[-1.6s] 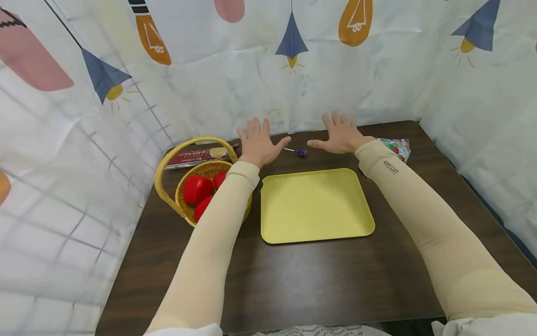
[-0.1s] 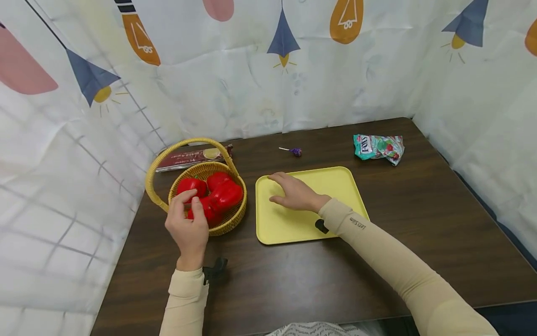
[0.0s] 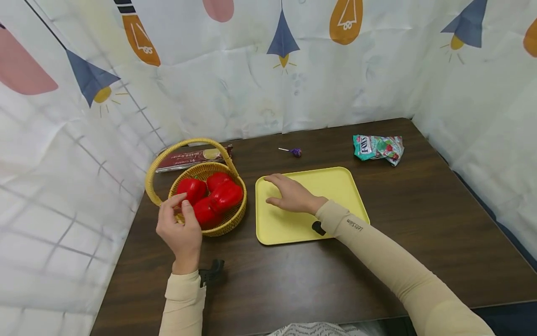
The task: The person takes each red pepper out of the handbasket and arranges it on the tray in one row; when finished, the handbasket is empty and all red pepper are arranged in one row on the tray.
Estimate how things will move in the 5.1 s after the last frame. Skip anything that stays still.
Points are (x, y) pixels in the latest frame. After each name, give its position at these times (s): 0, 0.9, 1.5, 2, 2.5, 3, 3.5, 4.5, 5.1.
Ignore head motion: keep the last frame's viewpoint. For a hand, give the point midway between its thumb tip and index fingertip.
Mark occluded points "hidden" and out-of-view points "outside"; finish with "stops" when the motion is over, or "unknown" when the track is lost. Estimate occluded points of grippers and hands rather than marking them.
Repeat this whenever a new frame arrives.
red bell pepper: (226, 196) (226, 196) (226, 194) (226, 193) (240, 179) (248, 178) (267, 178) (275, 182) (267, 181)
left hand: (174, 198) (161, 197) stops
right hand: (256, 190) (222, 191) (215, 193) (215, 194) (231, 178) (239, 178) (256, 177) (266, 173) (259, 179)

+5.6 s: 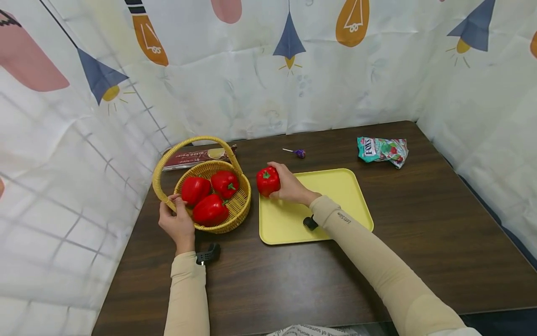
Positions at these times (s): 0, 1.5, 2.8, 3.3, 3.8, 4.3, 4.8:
red bell pepper: (211, 211) (211, 211) (211, 211) (211, 211) (209, 210) (210, 211) (217, 197)
right hand: (260, 180) (265, 174) (209, 198) (204, 202) (201, 207) (202, 211) (212, 196)

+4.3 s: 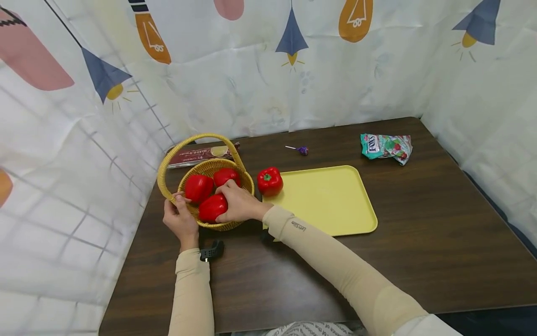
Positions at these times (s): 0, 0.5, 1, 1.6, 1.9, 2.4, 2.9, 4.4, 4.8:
red bell pepper: (213, 208) (221, 194) (233, 196) (249, 197) (265, 187) (285, 170) (304, 160) (304, 175) (303, 173)
right hand: (205, 209) (215, 194) (227, 194) (242, 193) (255, 182) (279, 165) (299, 156) (297, 171) (297, 170)

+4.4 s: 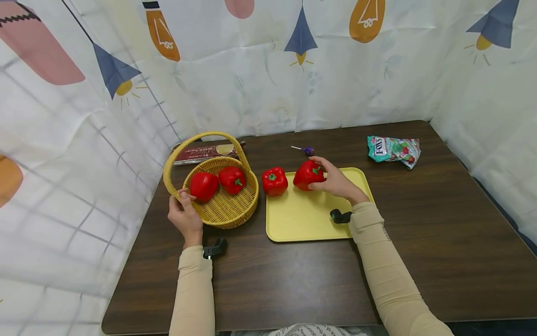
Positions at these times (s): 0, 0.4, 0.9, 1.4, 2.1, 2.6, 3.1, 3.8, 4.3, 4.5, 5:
right hand: (303, 172) (303, 171) (295, 177) (294, 176) (298, 161) (293, 155) (242, 183) (216, 187) (213, 180) stops

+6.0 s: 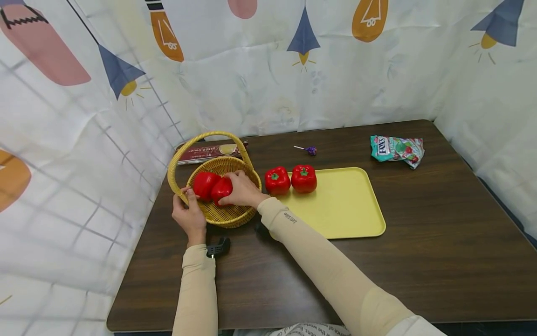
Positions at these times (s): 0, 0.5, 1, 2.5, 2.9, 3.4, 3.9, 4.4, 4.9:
red bell pepper: (222, 190) (221, 192) (221, 187) (250, 188) (264, 183) (293, 180) (325, 171) (338, 169) (339, 174)
right hand: (212, 189) (211, 191) (211, 186) (238, 186) (253, 182) (282, 178) (318, 166) (333, 164) (333, 168)

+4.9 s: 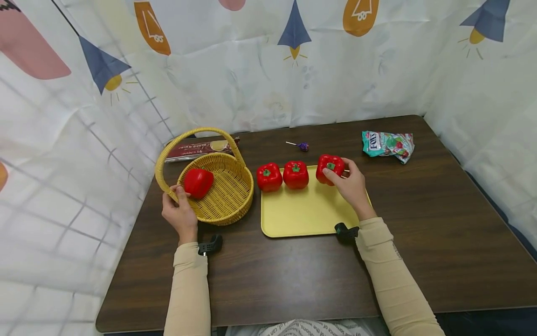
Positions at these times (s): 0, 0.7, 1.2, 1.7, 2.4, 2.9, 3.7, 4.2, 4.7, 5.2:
right hand: (325, 164) (324, 167) (323, 164) (320, 167) (320, 169) (324, 163) (277, 168) (218, 188) (204, 188) (194, 186)

